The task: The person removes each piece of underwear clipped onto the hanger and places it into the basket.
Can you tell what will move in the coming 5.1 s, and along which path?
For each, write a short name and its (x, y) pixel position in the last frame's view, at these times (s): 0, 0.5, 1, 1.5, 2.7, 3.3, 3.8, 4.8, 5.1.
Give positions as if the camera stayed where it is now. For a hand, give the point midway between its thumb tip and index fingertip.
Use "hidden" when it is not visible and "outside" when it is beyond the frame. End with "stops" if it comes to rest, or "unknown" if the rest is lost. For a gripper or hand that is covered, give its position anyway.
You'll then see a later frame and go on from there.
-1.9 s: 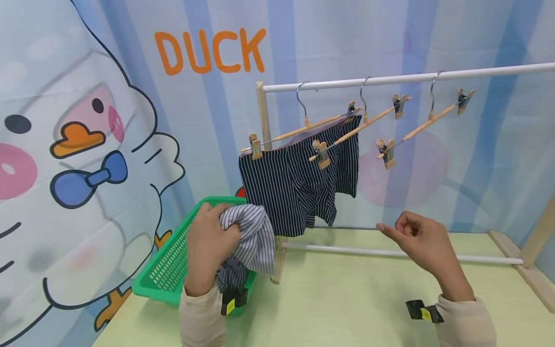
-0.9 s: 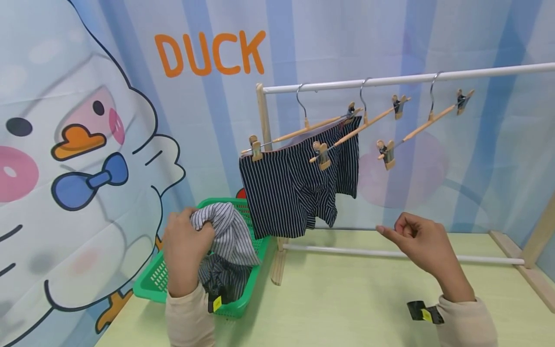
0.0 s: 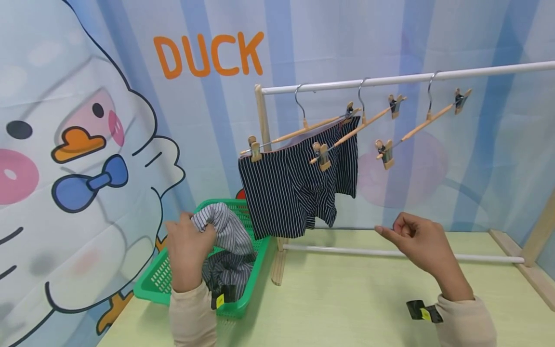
light gray striped underwear: (225, 229) (188, 287) stops
navy pinstriped boxer briefs: (299, 182) (299, 182) (299, 182) (299, 182) (299, 185) (303, 188) (301, 185) (307, 184) (306, 195)
left hand: (206, 217) (216, 211) (228, 201) (239, 184) (262, 146) (273, 144) (277, 148) (274, 148) (273, 156)

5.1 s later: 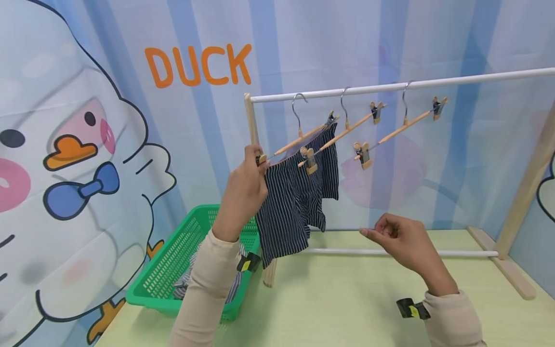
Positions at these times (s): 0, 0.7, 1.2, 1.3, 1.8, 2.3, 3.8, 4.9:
navy pinstriped boxer briefs: (295, 197) (291, 213) (294, 217) (296, 218) (294, 220) (294, 223) (302, 240) (321, 257)
wooden clip hanger: (300, 138) (293, 164) (294, 168) (295, 169) (295, 172) (299, 175) (305, 194) (328, 213)
left hand: (263, 160) (259, 184) (257, 191) (257, 192) (257, 197) (255, 200) (249, 207) (266, 216)
right hand: (362, 230) (361, 233) (359, 233) (358, 233) (358, 230) (360, 230) (365, 225) (381, 197)

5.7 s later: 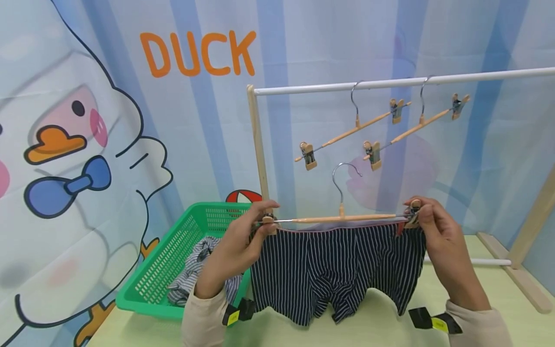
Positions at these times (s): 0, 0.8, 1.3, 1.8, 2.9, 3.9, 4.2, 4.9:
navy pinstriped boxer briefs: (335, 267) (347, 271) stops

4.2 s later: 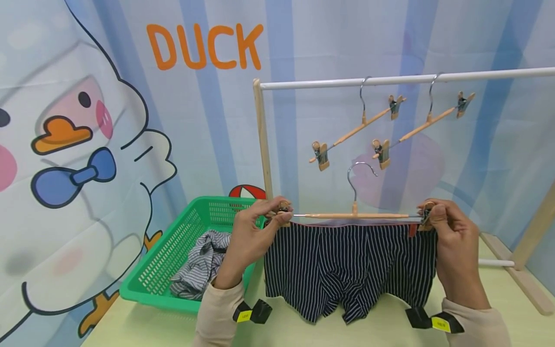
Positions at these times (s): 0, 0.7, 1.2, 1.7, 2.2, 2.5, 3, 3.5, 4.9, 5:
navy pinstriped boxer briefs: (349, 268) (349, 268) (348, 269) (348, 270) (319, 292) stops

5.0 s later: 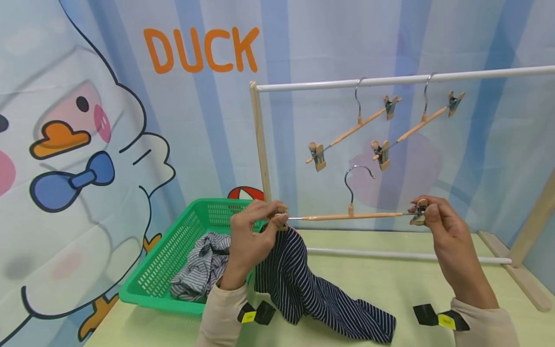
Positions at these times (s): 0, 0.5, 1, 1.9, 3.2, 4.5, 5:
navy pinstriped boxer briefs: (316, 293) (323, 313) stops
wooden clip hanger: (351, 216) (351, 217) (352, 215) (347, 211) (309, 187) (288, 178) (287, 172)
left hand: (287, 209) (286, 209) (287, 208) (282, 204) (252, 194) (237, 191) (242, 186)
right hand: (406, 202) (406, 202) (408, 202) (407, 198) (407, 200) (389, 214) (374, 215)

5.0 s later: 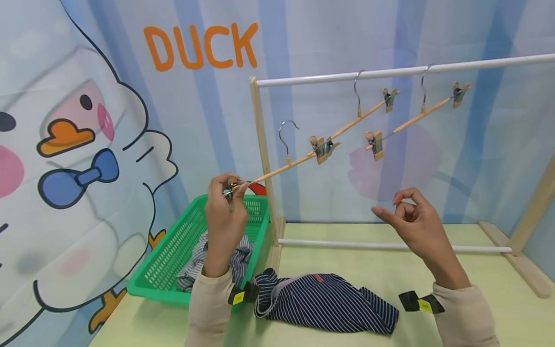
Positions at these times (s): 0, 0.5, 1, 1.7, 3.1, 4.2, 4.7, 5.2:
wooden clip hanger: (289, 166) (292, 152) (297, 142) (302, 120) (307, 123) stops
left hand: (245, 181) (251, 169) (258, 158) (263, 135) (273, 132) (276, 140) (277, 158) (287, 179)
right hand: (375, 206) (369, 212) (364, 216) (360, 218) (367, 223) (359, 223) stops

